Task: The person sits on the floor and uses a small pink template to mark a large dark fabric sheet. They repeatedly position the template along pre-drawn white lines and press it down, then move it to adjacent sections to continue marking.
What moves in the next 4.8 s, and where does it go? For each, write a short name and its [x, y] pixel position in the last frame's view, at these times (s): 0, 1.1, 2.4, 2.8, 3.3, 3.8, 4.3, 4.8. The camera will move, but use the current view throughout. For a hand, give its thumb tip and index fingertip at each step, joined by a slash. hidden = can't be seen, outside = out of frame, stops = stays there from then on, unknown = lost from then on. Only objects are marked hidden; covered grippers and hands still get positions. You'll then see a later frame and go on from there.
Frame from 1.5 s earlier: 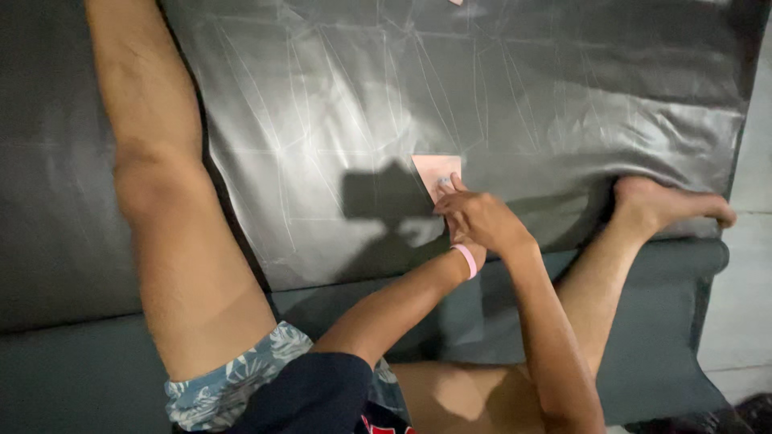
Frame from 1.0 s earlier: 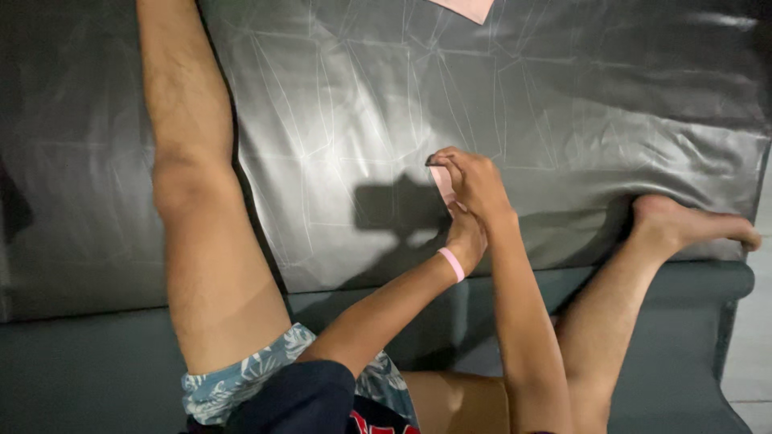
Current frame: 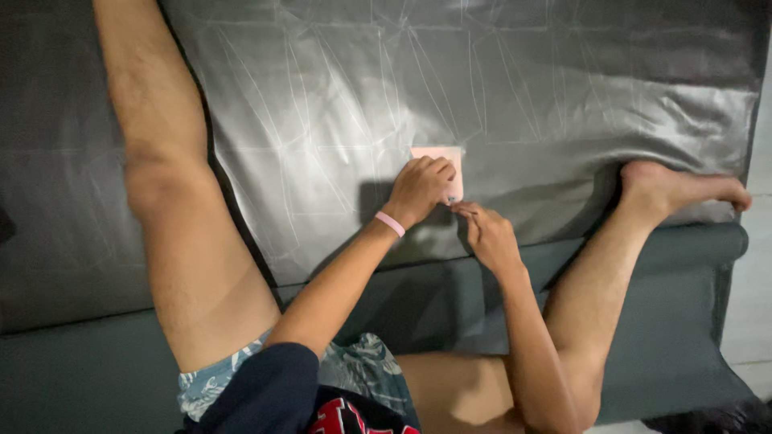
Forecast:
small pink template: [444, 168] [441, 179] [483, 188] [480, 186] [479, 184] [475, 184] stops
thin marking pen: [456, 207] [458, 178] hidden hidden hidden [527, 180] [473, 206] [484, 153]
left hand: [446, 196]/[450, 180] [445, 206]/[454, 156] [446, 199]/[462, 180] [446, 197]/[461, 177] [449, 196]/[462, 175] [480, 201]/[479, 177] [474, 210]/[487, 189] [486, 216]/[490, 195]
right hand: [472, 215]/[461, 209] [470, 177]/[462, 178] [474, 213]/[500, 182] [473, 211]/[497, 179] [473, 208]/[497, 177] [517, 185]/[525, 172] [486, 207]/[476, 204] [492, 170]/[490, 154]

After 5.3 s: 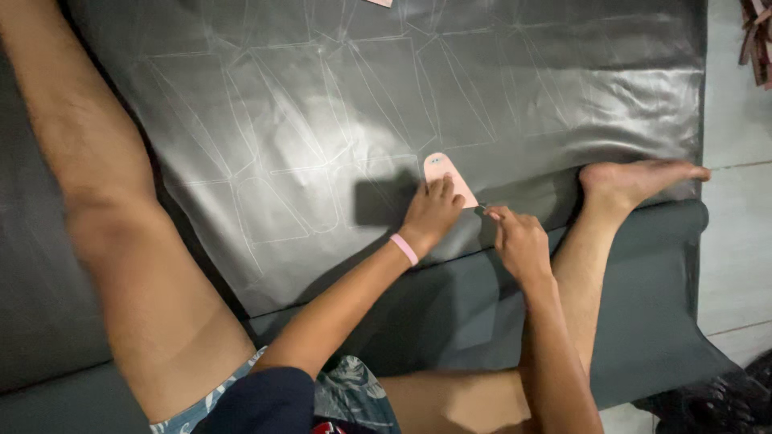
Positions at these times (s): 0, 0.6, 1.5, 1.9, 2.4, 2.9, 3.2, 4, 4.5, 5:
small pink template: [448, 181] [445, 182] [443, 180] [442, 181] [440, 181] [440, 175] [422, 131] [475, 175] [473, 171] [474, 166]
thin marking pen: [486, 207] [496, 197] [457, 184] [457, 185] [446, 158] [448, 150] [528, 198] hidden hidden hidden
left hand: [453, 206]/[453, 196] [422, 205]/[441, 199] [419, 208]/[443, 199] [422, 205]/[443, 198] [423, 204]/[442, 196] [425, 195]/[448, 181] [419, 159]/[408, 149] [446, 202]/[454, 174] [447, 201]/[453, 173] [452, 196]/[453, 171]
right hand: [495, 217]/[486, 208] [502, 202]/[493, 199] [476, 186]/[466, 185] [474, 184]/[464, 182] [458, 153]/[451, 154] [476, 154]/[465, 155] [544, 190]/[532, 191] [489, 199]/[501, 174] [495, 193]/[497, 169] [494, 190]/[495, 169]

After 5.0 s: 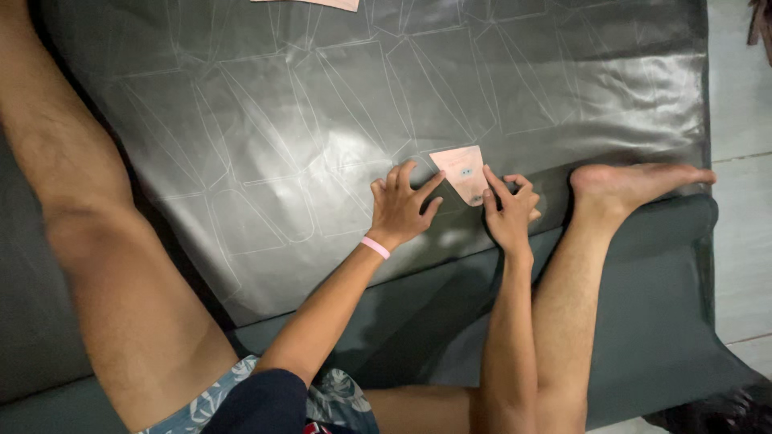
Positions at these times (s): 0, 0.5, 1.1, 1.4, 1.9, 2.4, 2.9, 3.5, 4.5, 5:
small pink template: [463, 172] [458, 176] [451, 174] [463, 172] [467, 174] [466, 170] [466, 175] [467, 179] [287, 198] [289, 160]
thin marking pen: hidden [485, 161] [436, 153] [481, 152] [495, 204] [497, 196] [496, 190] [505, 196] hidden hidden
left hand: [441, 203]/[441, 178] [468, 205]/[477, 188] [487, 212]/[496, 187] [488, 198]/[484, 190] [466, 192]/[471, 189] [461, 190]/[473, 180] [459, 193]/[471, 153] [463, 201]/[481, 165] [301, 258]/[284, 224] [300, 211]/[287, 186]
right hand: [486, 195]/[486, 174] [502, 176]/[494, 165] [449, 176]/[443, 162] [495, 155]/[483, 151] [506, 209]/[497, 201] [516, 201]/[505, 197] [510, 186]/[500, 185] [522, 202]/[509, 196] [469, 125]/[475, 143] [428, 60]/[456, 98]

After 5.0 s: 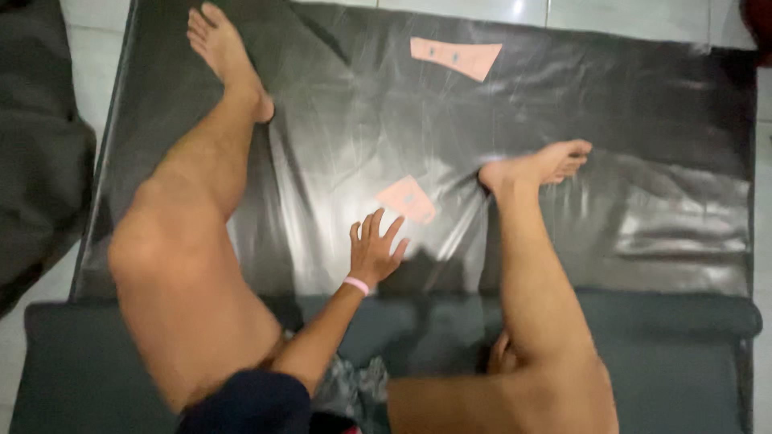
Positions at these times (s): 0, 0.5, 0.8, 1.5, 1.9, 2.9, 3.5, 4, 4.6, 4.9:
small pink template: [408, 200] [395, 219] [381, 237] [376, 247] [413, 259] [266, 265] [245, 255] [234, 334] [252, 305] [269, 308]
large dark fabric sheet with rolled end: [422, 193] [422, 193] [459, 230] [457, 234] [409, 224] stops
left hand: [406, 246]/[400, 222] [403, 253]/[394, 229] [432, 232]/[433, 208] [413, 237]/[420, 213] [420, 254]/[427, 225] [282, 261]/[247, 264] [279, 269]/[253, 252] [289, 302]/[259, 288] [216, 317]/[199, 290] [211, 333]/[200, 288]
right hand: [567, 147]/[576, 179] [498, 182]/[570, 185] [455, 414]/[475, 400] outside [510, 375]/[519, 365] [497, 209]/[515, 195] [568, 222]/[597, 214] [567, 201]/[593, 197] [382, 312]/[397, 296] [280, 339]/[285, 303]

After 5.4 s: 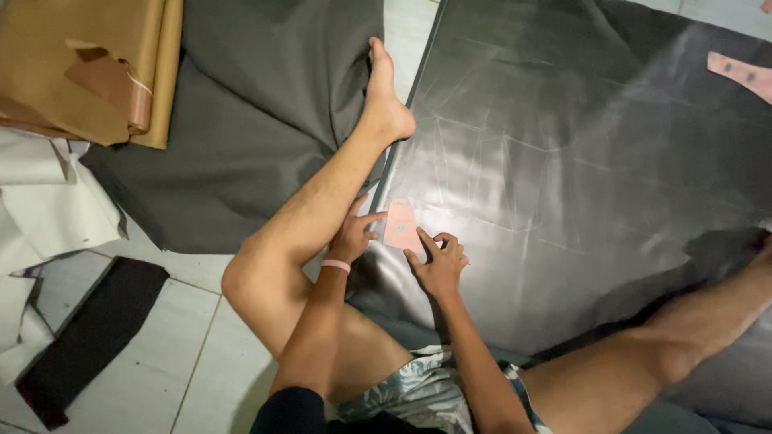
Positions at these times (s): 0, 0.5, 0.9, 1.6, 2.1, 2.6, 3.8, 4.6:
small pink template: [402, 227] [400, 217] [402, 214] [399, 207] [402, 208] [399, 209] [399, 202] [391, 210]
thin marking pen: hidden hidden hidden [388, 197] [386, 202] [414, 234] [405, 198] [427, 182]
left hand: [375, 236]/[385, 212] [371, 224]/[389, 204] [375, 212]/[391, 200] [397, 226]/[412, 205] [408, 231]/[411, 217] [396, 206]/[397, 206] [385, 210]/[389, 211] [386, 206]/[387, 196]
right hand: [406, 253]/[419, 230] [403, 244]/[417, 223] [404, 240]/[418, 220] [412, 201]/[403, 197] [394, 206]/[392, 205] [427, 246]/[418, 228] [415, 199]/[410, 199] [442, 186]/[434, 185]

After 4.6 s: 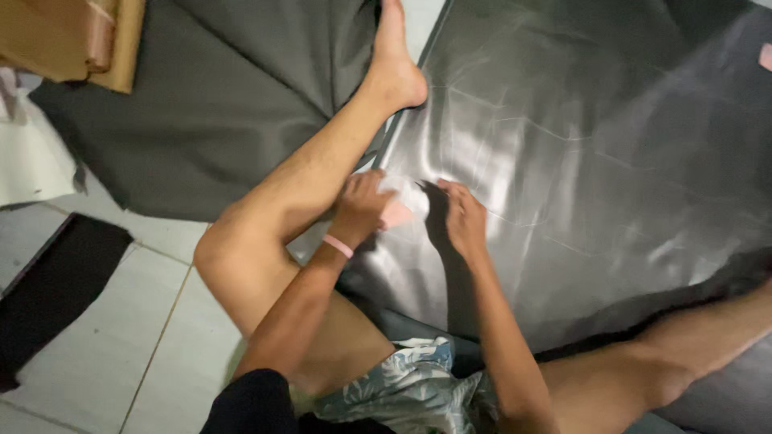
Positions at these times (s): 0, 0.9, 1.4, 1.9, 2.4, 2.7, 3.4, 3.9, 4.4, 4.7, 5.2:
small pink template: [394, 211] [441, 217] [438, 215] [438, 212] [436, 212] [437, 215] [435, 213] [435, 206] [441, 211] stops
thin marking pen: [438, 184] hidden hidden hidden [431, 235] [432, 219] [430, 182] [469, 203] [445, 245] [453, 244] [450, 239]
left hand: [388, 208]/[391, 196] [401, 219]/[410, 194] [396, 219]/[420, 205] [419, 226]/[420, 202] [449, 249]/[455, 230] [437, 246]/[449, 228] [450, 245]/[461, 225] [441, 233]/[447, 222] [434, 234]/[451, 208] [435, 234]/[453, 208] [434, 234]/[449, 204]
right hand: [455, 191]/[444, 187] [443, 249]/[463, 223] [439, 247]/[459, 222] [439, 246]/[459, 221] [444, 237]/[436, 234] [442, 231]/[437, 224] [441, 204]/[434, 187] [485, 211]/[477, 205] [457, 259]/[447, 251] [466, 255]/[456, 246] [464, 243]/[454, 237]

